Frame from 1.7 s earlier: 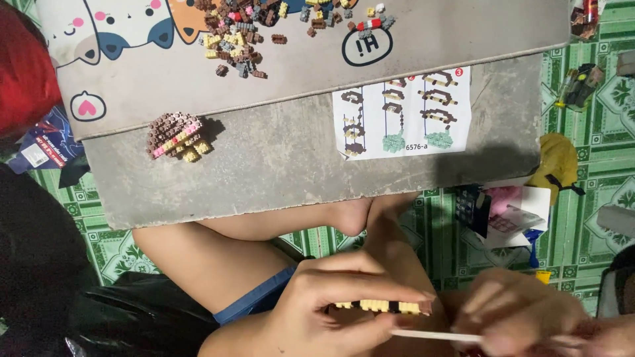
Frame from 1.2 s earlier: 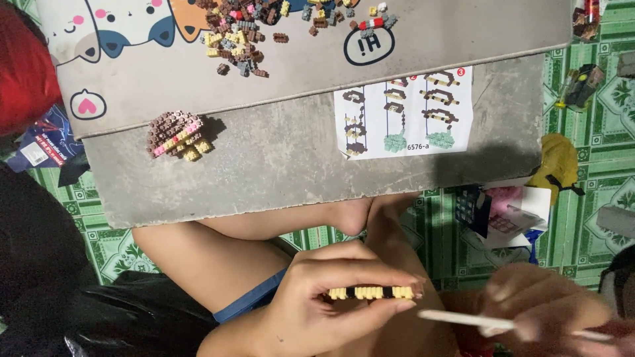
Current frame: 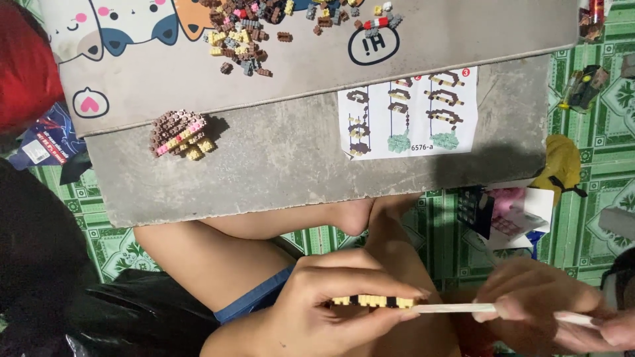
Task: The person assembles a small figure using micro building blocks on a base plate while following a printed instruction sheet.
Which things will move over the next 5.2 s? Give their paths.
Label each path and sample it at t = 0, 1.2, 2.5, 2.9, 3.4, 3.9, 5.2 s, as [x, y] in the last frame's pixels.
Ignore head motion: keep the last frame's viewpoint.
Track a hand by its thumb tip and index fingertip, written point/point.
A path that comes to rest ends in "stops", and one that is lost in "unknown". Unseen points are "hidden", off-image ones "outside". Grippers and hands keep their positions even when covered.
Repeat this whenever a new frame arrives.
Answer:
yellow, black and brown block strip: [375, 300] [388, 314] hidden hidden [423, 303] [351, 220] [373, 161]
pink patterned flat stick: [506, 310] hidden [501, 306] [501, 307] [480, 252] hidden [508, 45]
left hand: [405, 319]/[417, 296] [416, 320]/[422, 299] [426, 286]/[434, 291] [428, 290]/[434, 286] [426, 300]/[426, 287] [374, 230]/[384, 201] [303, 124]/[296, 79]
right hand: [516, 328]/[530, 311] [494, 326]/[495, 323] [433, 311]/[452, 298] [434, 303]/[453, 299] [437, 311]/[463, 307] [575, 158]/[581, 184] [537, 126]/[538, 112]

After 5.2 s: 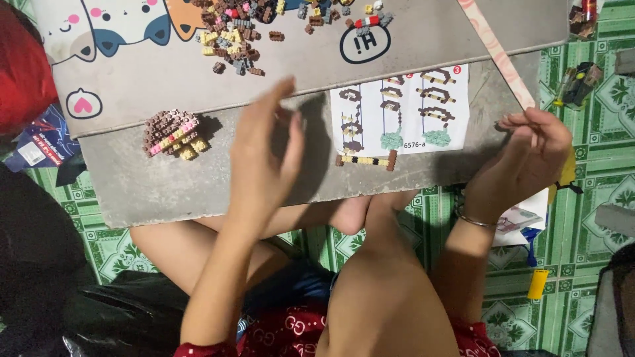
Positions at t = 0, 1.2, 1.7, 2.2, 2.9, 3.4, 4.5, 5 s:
yellow, black and brown block strip: [366, 161] hidden hidden hidden [385, 160] [386, 157] [377, 148] [387, 161]
left hand: [298, 124]/[291, 81] [379, 173]/[387, 132] [387, 187]/[396, 159] [378, 193]/[391, 168] [388, 173]/[380, 122] [390, 167]/[387, 125] [365, 170]/[386, 134] [372, 173]/[389, 149]
right hand: [526, 127]/[528, 113] [389, 177]/[393, 168] [426, 170]/[432, 163] [442, 168]/[449, 155] [404, 144]/[399, 136] [400, 135]/[395, 130] unknown

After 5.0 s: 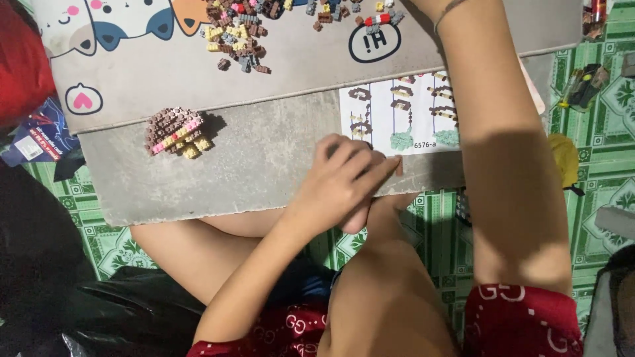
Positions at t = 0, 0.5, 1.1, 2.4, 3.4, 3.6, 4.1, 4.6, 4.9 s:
yellow, black and brown block strip: [394, 167] [382, 156] [365, 152] hidden [380, 151] [382, 152] [398, 180] [390, 152] [391, 154]
left hand: [378, 179]/[396, 154] [379, 164]/[393, 144] [389, 171]/[392, 150] [364, 161]/[388, 141] [373, 189]/[384, 162] [374, 179]/[387, 153] [377, 192]/[398, 167] [373, 173]/[390, 146] [376, 173]/[394, 142]

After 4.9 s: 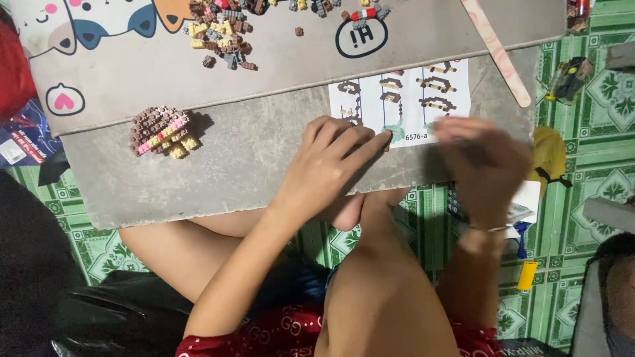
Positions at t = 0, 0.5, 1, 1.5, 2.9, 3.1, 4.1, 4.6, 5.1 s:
left hand: [366, 162]/[384, 130] [370, 154]/[387, 139] [370, 153]/[385, 139] [370, 155]/[386, 141] [345, 158]/[342, 129] [350, 158]/[347, 127] [346, 151]/[347, 125] stops
right hand: [437, 134]/[447, 131] [400, 140]/[394, 140] [402, 140]/[395, 140] [403, 148]/[394, 143] [412, 143]/[412, 134] [421, 136]/[427, 122] outside unknown

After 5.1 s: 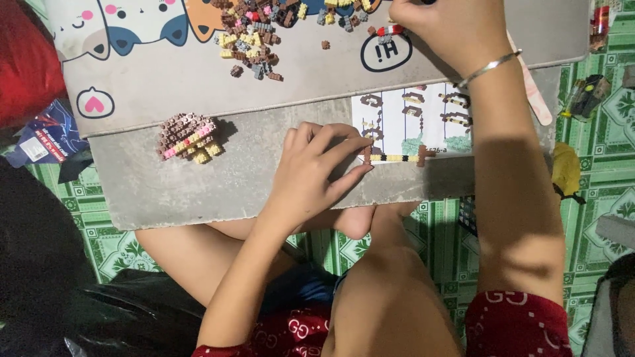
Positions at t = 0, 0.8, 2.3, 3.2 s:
right hand: outside/[408, 2] [428, 9]/outside [432, 7]/outside [442, 38]/[455, 11]

